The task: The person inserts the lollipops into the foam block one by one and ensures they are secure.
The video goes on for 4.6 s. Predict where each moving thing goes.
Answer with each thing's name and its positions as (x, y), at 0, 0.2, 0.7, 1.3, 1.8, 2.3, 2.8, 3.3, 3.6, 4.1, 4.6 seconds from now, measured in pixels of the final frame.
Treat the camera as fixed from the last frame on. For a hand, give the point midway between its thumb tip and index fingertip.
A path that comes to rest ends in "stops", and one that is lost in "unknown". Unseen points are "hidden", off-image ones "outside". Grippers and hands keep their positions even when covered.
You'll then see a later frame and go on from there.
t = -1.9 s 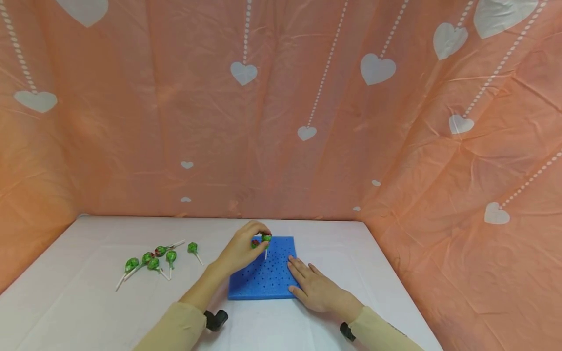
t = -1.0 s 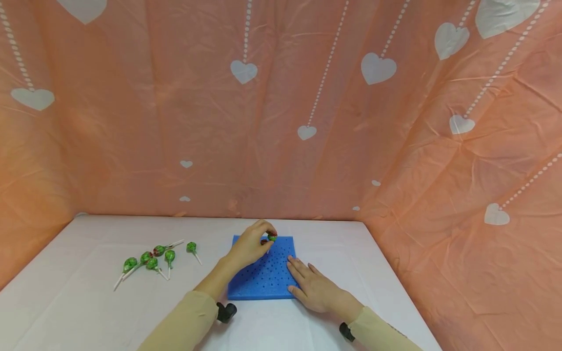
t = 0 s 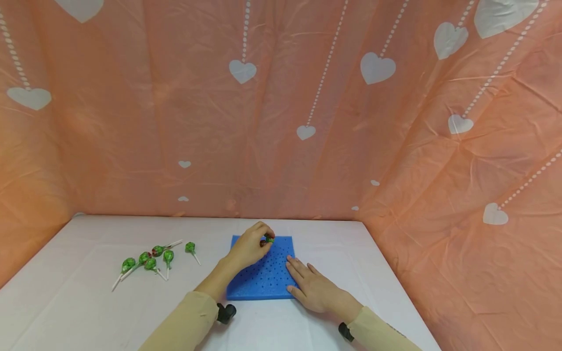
left hand: (270, 242) (269, 243) (270, 241) (269, 236) (251, 228) (228, 228) (202, 232) (188, 240) (187, 243) stops

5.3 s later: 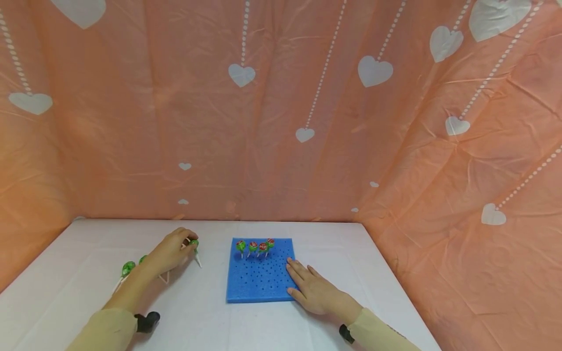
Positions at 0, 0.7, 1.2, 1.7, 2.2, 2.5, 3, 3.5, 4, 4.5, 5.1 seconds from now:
green-wrapped lollipop: (194, 245) (205, 242) (222, 241) (236, 243) (255, 242) (264, 242) (271, 239) (276, 238) stops
left hand: (194, 243) (205, 242) (221, 242) (236, 243) (254, 242) (263, 242) (270, 240) (275, 239) (277, 239) (278, 239) (276, 243)

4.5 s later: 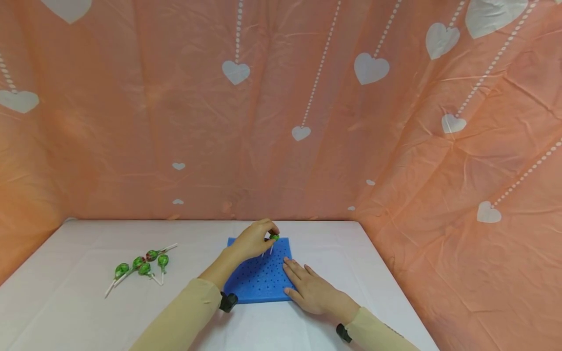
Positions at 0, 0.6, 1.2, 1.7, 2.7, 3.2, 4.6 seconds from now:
left hand: (274, 238) (273, 243) (273, 243) (273, 241) (246, 235) (213, 234) (149, 252)

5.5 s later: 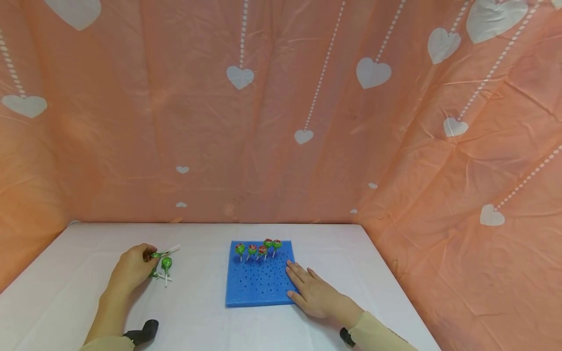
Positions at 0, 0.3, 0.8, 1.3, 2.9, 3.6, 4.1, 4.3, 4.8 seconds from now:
green and red wrapped lollipop: (155, 255) (156, 250) (165, 238) (179, 235) (234, 252) (241, 258) (244, 260) stops
left hand: (152, 255) (153, 251) (162, 240) (178, 234) (235, 251) (242, 259) (245, 261) stops

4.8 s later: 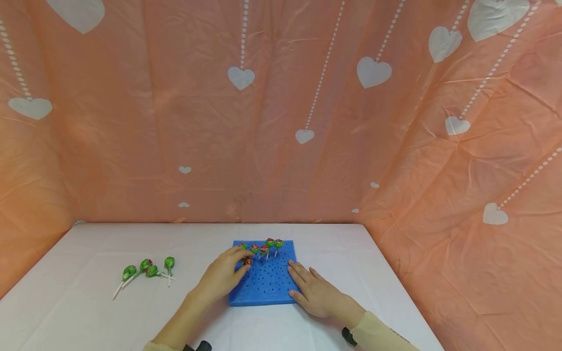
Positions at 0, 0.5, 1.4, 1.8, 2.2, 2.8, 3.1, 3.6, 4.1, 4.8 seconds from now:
green-wrapped lollipop: (169, 264) (169, 264) (169, 264) (169, 264) (169, 264) (169, 262) (169, 262) (172, 255) (188, 241) (211, 234)
left hand: (248, 262) (246, 258) (200, 238) (176, 240) (166, 252) (168, 258) (168, 259) (172, 253) (186, 238) (209, 234)

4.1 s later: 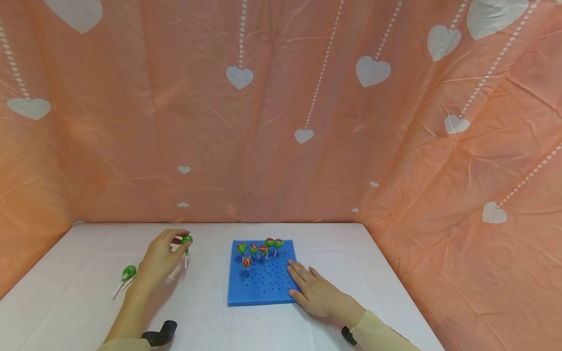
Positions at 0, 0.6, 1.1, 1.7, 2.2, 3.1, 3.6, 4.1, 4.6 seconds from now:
green-wrapped lollipop: (187, 241) (210, 234) (224, 236) (245, 238) (255, 246) (255, 254) (255, 258) stops
left hand: (185, 238) (209, 234) (224, 235) (244, 239) (254, 247) (255, 258) (255, 260) (255, 260) (253, 256)

